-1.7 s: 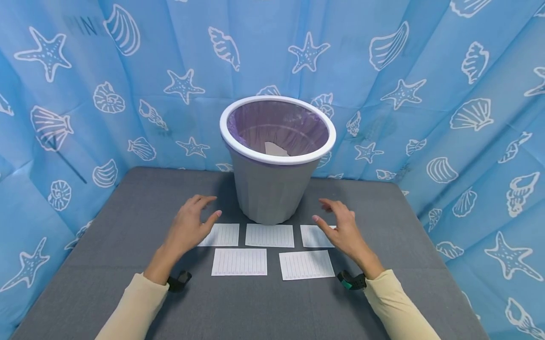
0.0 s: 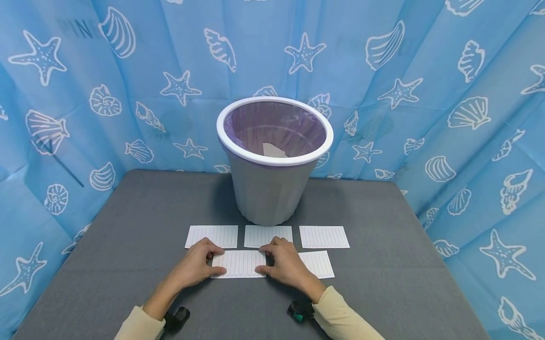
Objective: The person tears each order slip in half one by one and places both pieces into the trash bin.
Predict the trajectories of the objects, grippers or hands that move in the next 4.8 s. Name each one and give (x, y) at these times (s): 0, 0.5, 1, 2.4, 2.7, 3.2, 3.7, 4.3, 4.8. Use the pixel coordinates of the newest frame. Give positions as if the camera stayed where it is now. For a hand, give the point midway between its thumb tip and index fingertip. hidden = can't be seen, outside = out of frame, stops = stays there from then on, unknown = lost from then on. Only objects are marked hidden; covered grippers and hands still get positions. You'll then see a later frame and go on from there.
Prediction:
white lined order slip: (238, 263) (238, 264) (238, 268) (266, 229) (270, 221) (275, 208) (277, 204) (279, 197) (279, 194)
left hand: (230, 264) (231, 263) (232, 260) (262, 222) (267, 213) (272, 201) (280, 192) (283, 185) (284, 181)
right hand: (263, 260) (261, 264) (261, 262) (283, 222) (288, 213) (291, 200) (292, 194) (291, 186) (291, 181)

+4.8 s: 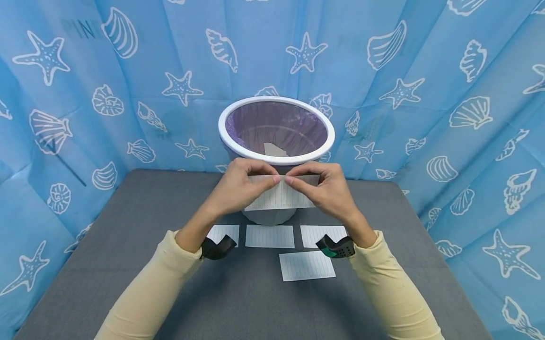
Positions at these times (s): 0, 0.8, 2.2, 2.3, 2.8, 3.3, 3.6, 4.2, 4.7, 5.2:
white lined order slip: (280, 194) (277, 197) (264, 189) (257, 188) (252, 173) (251, 144) (257, 128) (264, 106) (264, 101) (269, 98)
half of a white lined slip: hidden hidden (309, 193) (313, 190) (320, 174) (322, 145) (317, 131) (310, 112) (308, 107) (306, 103)
left hand: (285, 180) (282, 177) (269, 170) (266, 168) (261, 150) (261, 119) (267, 102) (274, 83) stops
right hand: (292, 180) (293, 181) (318, 173) (320, 172) (326, 156) (326, 125) (322, 111) (310, 94) (307, 89) (308, 85)

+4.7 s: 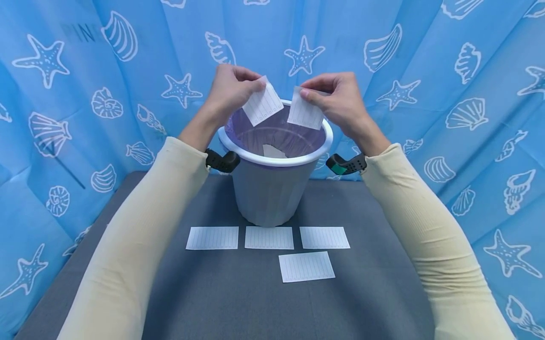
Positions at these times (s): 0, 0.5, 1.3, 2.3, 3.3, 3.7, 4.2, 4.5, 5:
left hand: (269, 82) (272, 81) (274, 87) (283, 128) (300, 179) (304, 189) (303, 209) (302, 218) (301, 233)
right hand: (305, 91) (306, 87) (303, 90) (316, 131) (322, 178) (318, 191) (316, 208) (314, 220) (313, 235)

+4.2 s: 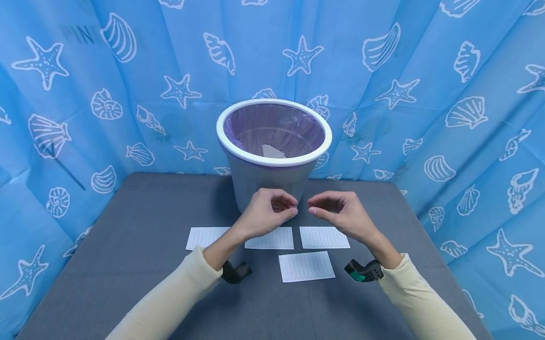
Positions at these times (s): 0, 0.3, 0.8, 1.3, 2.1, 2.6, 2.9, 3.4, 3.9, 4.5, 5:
left hand: (302, 209) (301, 218) (300, 233) (300, 248) (299, 258) stops
right hand: (315, 208) (313, 220) (313, 235) (314, 247) (312, 258) stops

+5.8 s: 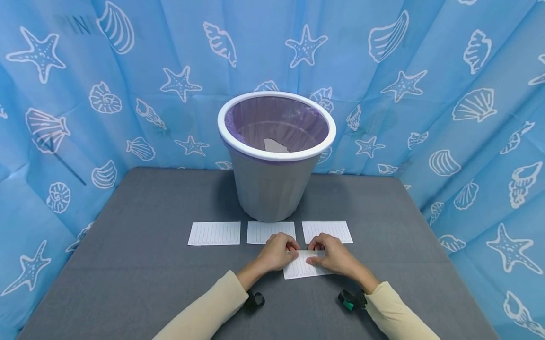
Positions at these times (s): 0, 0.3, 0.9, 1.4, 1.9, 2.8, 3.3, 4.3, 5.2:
white lined order slip: (307, 263) (308, 263) (308, 262) (308, 263) (308, 263) (305, 253) (297, 242) (288, 229) (281, 204)
left hand: (303, 253) (302, 252) (303, 253) (303, 253) (303, 254) (302, 242) (299, 230) (289, 216) (279, 193)
right hand: (314, 257) (314, 257) (314, 257) (314, 257) (314, 257) (309, 244) (303, 233) (297, 219) (293, 194)

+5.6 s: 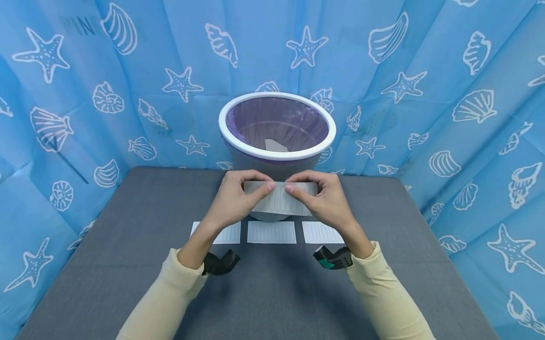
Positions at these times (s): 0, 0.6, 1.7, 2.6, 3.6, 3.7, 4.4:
white lined order slip: (280, 198) (281, 196) (280, 196) (277, 197) (259, 191) (258, 191) (253, 176)
half of a white lined slip: hidden hidden hidden hidden (294, 192) (295, 192) (310, 173)
left hand: (280, 186) (284, 185) (284, 181) (281, 178) (274, 171) (272, 170) (269, 156)
right hand: (292, 188) (291, 185) (289, 183) (289, 181) (299, 175) (301, 175) (316, 156)

